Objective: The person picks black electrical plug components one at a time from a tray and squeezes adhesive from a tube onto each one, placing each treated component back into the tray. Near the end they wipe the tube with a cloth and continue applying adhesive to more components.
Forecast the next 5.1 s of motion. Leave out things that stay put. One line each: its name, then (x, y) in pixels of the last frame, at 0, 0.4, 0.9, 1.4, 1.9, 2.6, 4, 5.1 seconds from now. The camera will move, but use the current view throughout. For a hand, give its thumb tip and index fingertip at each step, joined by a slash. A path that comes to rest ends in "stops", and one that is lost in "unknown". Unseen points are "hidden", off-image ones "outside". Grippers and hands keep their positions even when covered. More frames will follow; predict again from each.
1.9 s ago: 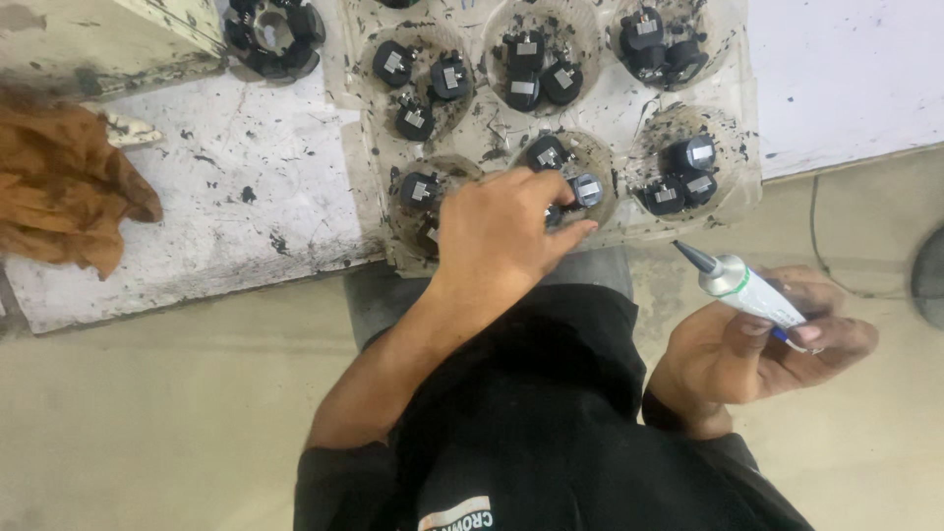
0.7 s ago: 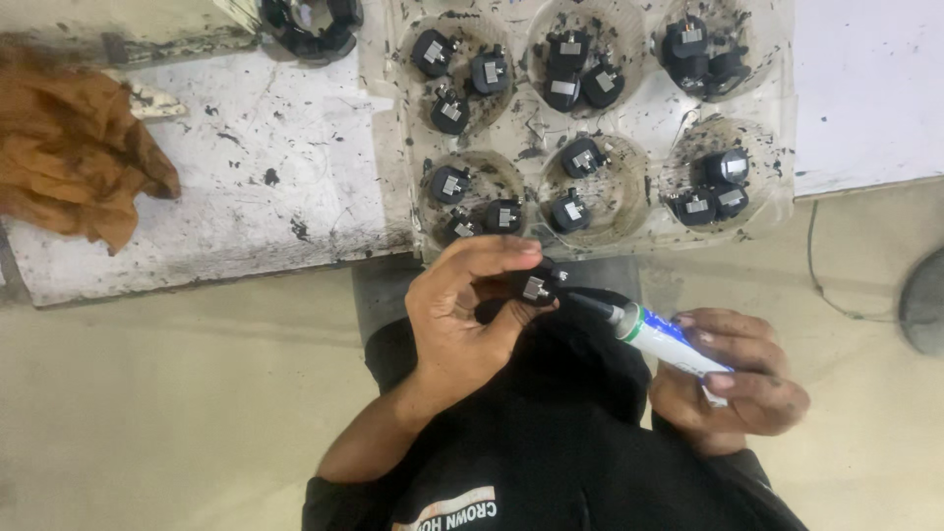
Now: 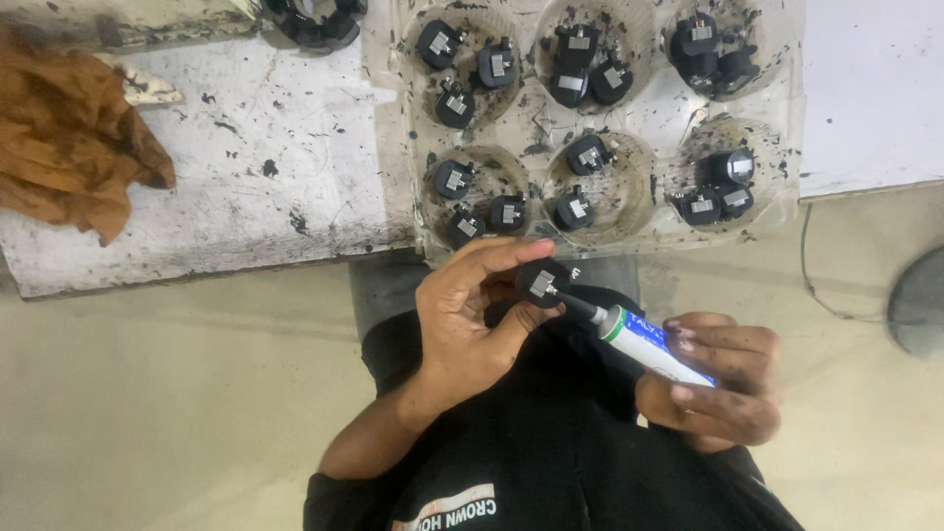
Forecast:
white and blue adhesive tube: (643, 341) (643, 340) (677, 335) (647, 327) (649, 330) (789, 343) (754, 309) (618, 333)
black plug component: (543, 280) (539, 278) (554, 284) (550, 290) (547, 297) (627, 212) (616, 205) (616, 205)
black plug component: (575, 46) (575, 46) (575, 46) (575, 46) (575, 46) (575, 46) (514, 188) (516, 274)
left hand: (554, 300)/(548, 247) (546, 295)/(539, 244) (559, 310)/(557, 253) (542, 318)/(553, 266) (521, 318)/(546, 272) (623, 238)/(642, 196) (557, 199)/(552, 156) (525, 288)/(516, 241)
right hand: (664, 366)/(685, 376) (646, 368)/(678, 385) (685, 333)/(727, 372) (671, 333)/(704, 364) (672, 333)/(707, 365) (818, 354)/(868, 389) (755, 322)/(803, 342) (634, 355)/(656, 369)

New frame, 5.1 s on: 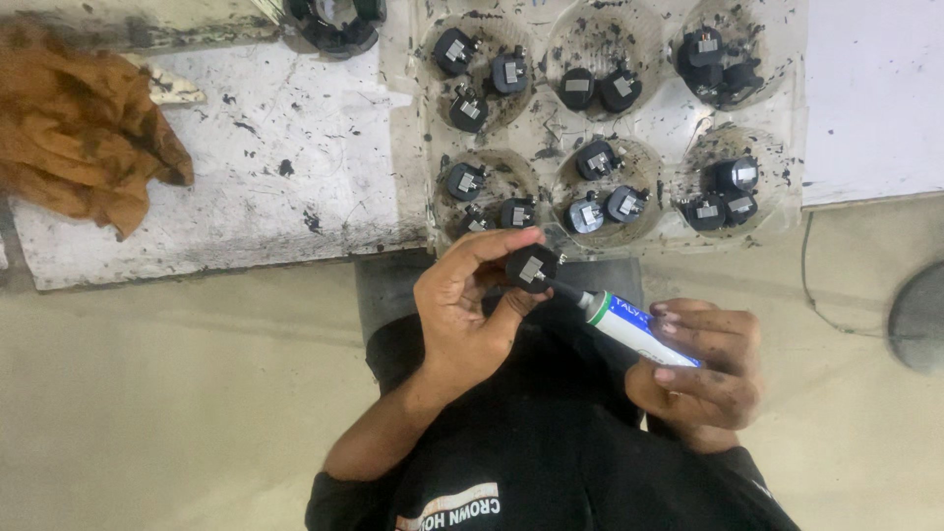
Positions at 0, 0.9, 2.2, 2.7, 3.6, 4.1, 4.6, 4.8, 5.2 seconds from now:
white and blue adhesive tube: (631, 327) (633, 323) (642, 305) (735, 315) (736, 309) (666, 326) (624, 337) stops
black plug component: (533, 268) (534, 259) (549, 273) (588, 27) (589, 37) stops
black plug component: (577, 89) (577, 89) (577, 89) (577, 89) (585, 93) (510, 281) (509, 281) (513, 279) (518, 278)
left hand: (541, 282)/(534, 235) (550, 282)/(535, 226) (534, 289)/(552, 246) (568, 54)/(564, 28) (599, 108)/(564, 70) (547, 295)/(512, 263) (520, 289)/(503, 251) (516, 292)/(509, 248) (526, 293)/(520, 246)
right hand: (647, 349)/(668, 363) (653, 336)/(674, 364) (674, 314)/(699, 338) (748, 324)/(792, 357) (747, 328)/(787, 355) (682, 330)/(730, 354) (650, 359)/(685, 369) (626, 359)/(666, 363) (627, 363)/(668, 373)

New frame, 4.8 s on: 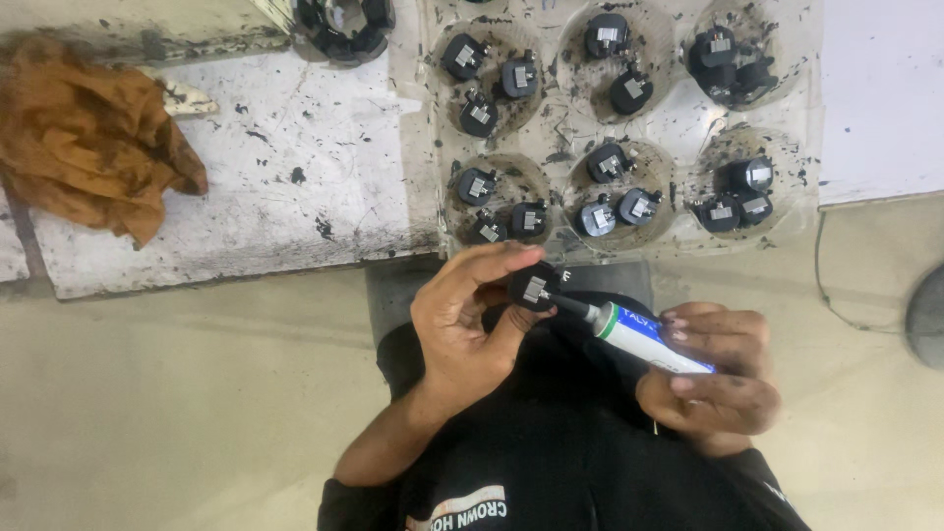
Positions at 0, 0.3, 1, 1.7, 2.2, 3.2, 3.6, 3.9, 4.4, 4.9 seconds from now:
white and blue adhesive tube: (639, 336) (643, 338) (674, 339) (659, 331) (657, 330) (750, 317) (792, 330) (790, 339) (672, 323) (664, 366)
black plug component: (535, 285) (541, 284) (557, 291) (567, 297) (561, 296) (592, 101) stops
black plug component: (631, 91) (631, 91) (631, 91) (631, 91) (631, 91) (631, 91) (638, 109) (673, 99) (477, 275) (542, 310)
left hand: (539, 298)/(533, 255) (549, 299)/(543, 252) (564, 313)/(554, 259) (556, 323)/(573, 268) (542, 312)/(578, 277) (608, 125)/(569, 96) (623, 101)/(636, 88) (661, 105)/(673, 88) (502, 284)/(472, 246) (553, 322)/(546, 281)
right hand: (650, 364)/(691, 369) (651, 367)/(693, 378) (686, 387)/(730, 375) (675, 336)/(715, 364) (675, 340)/(714, 361) (776, 337)/(811, 360) (805, 343)/(840, 372) (811, 352)/(844, 378) (685, 336)/(736, 352) (679, 370)/(727, 401)

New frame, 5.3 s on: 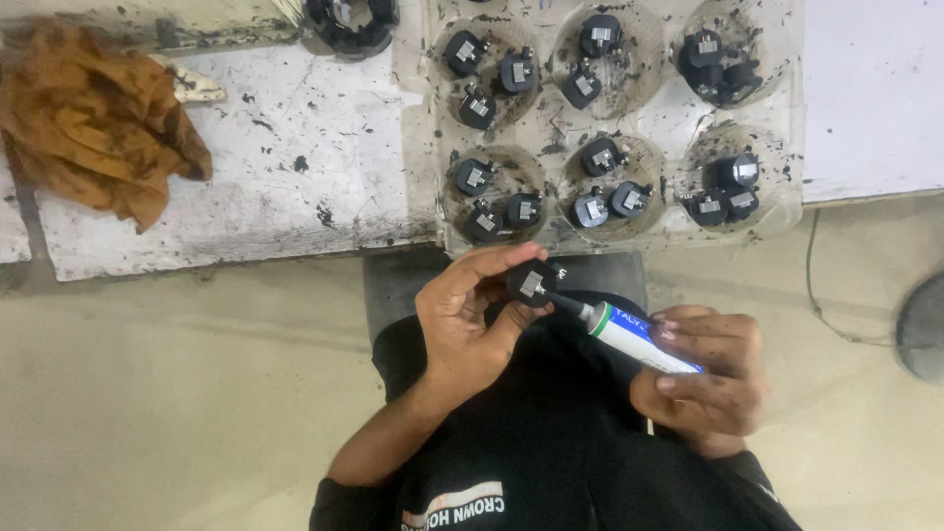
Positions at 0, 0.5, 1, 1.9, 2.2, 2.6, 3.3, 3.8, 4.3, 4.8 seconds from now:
white and blue adhesive tube: (631, 336) (633, 336) (659, 328) (635, 317) (692, 320) (786, 319) (883, 323) (894, 327) (663, 320) (624, 328)
black plug component: (531, 280) (531, 277) (547, 283) (546, 290) (564, 239) (645, 83) (630, 76) stops
black plug component: (739, 171) (739, 171) (739, 171) (739, 171) (739, 171) (739, 171) (739, 171) (663, 200) (539, 248) (510, 272)
left hand: (535, 297)/(533, 250) (540, 294)/(531, 246) (557, 309)/(548, 255) (533, 310)/(555, 266) (576, 254)/(570, 206) (645, 101)/(656, 61) (728, 147)/(743, 147) (747, 172)/(776, 156) (562, 265)/(549, 213) (512, 290)/(505, 242)
right hand: (647, 352)/(670, 374) (652, 344)/(672, 374) (667, 329)/(709, 359) (656, 324)/(687, 348) (711, 323)/(756, 353) (801, 327)/(846, 368) (888, 330)/(911, 361) (900, 341)/(911, 359) (681, 326)/(730, 335) (645, 334)/(686, 355)

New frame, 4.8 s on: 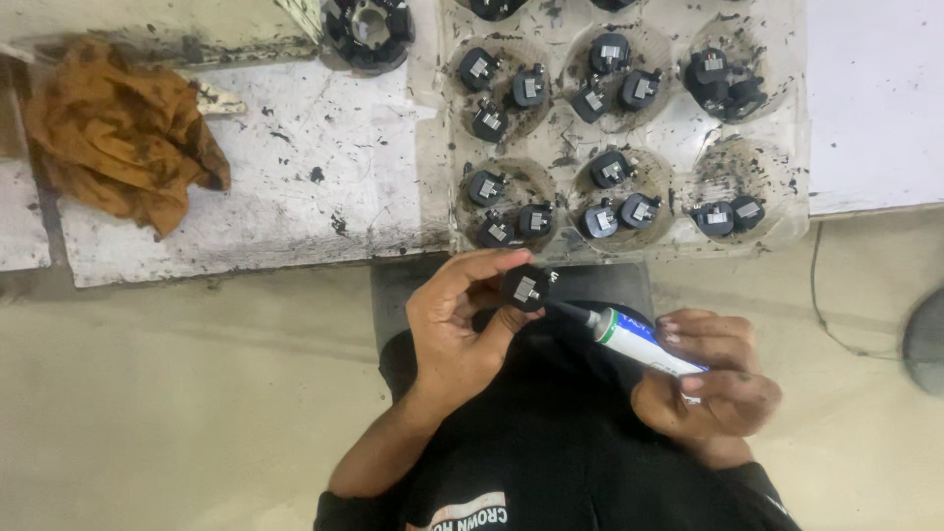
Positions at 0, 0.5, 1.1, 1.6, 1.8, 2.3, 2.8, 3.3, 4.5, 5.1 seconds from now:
white and blue adhesive tube: (639, 342) (631, 344) (638, 347) (652, 340) (645, 333) (646, 332) (920, 371) (916, 361) (751, 331) (671, 357)
black plug component: (527, 286) (534, 286) (538, 287) (559, 300) (559, 302) (553, 303) (670, 202) hidden (731, 162) (731, 162)
black plug component: (715, 218) (715, 218) (715, 218) (715, 218) (715, 218) (715, 218) (715, 218) (715, 218) (582, 281) (558, 294)
left hand: (529, 303)/(523, 257) (536, 307)/(533, 256) (551, 311)/(538, 256) (552, 325)/(560, 277) (553, 326)/(563, 277) (540, 322)/(556, 276) (667, 231)/(682, 180) (731, 165)/(730, 170) (610, 304)/(611, 252) (570, 309)/(562, 265)
right hand: (659, 347)/(701, 369) (658, 354)/(687, 381) (654, 355)/(690, 383) (674, 367)/(723, 372) (665, 361)/(712, 364) (673, 334)/(714, 359) (917, 376)/outside (922, 371)/outside (765, 339)/(811, 357) (688, 366)/(747, 380)

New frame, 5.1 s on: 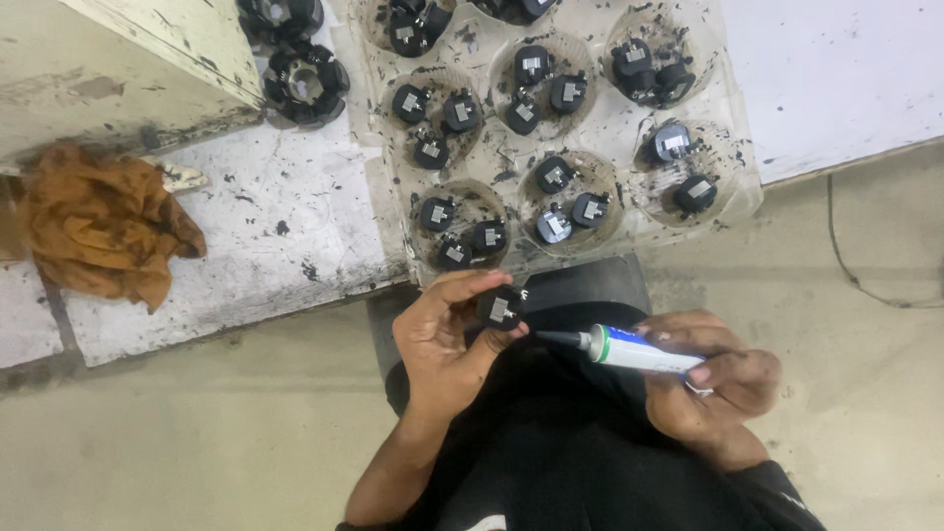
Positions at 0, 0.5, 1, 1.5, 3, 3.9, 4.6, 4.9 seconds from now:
white and blue adhesive tube: (631, 351) (640, 359) (632, 353) (634, 351) (914, 337) (876, 320) (801, 327) (653, 351)
black plug component: (500, 307) (519, 309) (521, 302) (520, 298) (638, 221) hidden (671, 193) (671, 193)
black plug component: (695, 193) (695, 193) (695, 193) (695, 193) (695, 193) (718, 204) (670, 230) (531, 286)
left hand: (518, 319)/(499, 277) (530, 320)/(512, 277) (534, 323)/(515, 272) (540, 320)/(518, 264) (639, 249)/(637, 196) (702, 213)/(704, 197) (675, 260)/(665, 213) (555, 306)/(518, 249)
right hand: (650, 358)/(708, 365) (646, 389)/(697, 386) (635, 409)/(668, 397) (640, 371)/(672, 390) (898, 349)/(929, 370) (874, 334)/(922, 367) (811, 327)/(861, 356) (670, 357)/(733, 362)

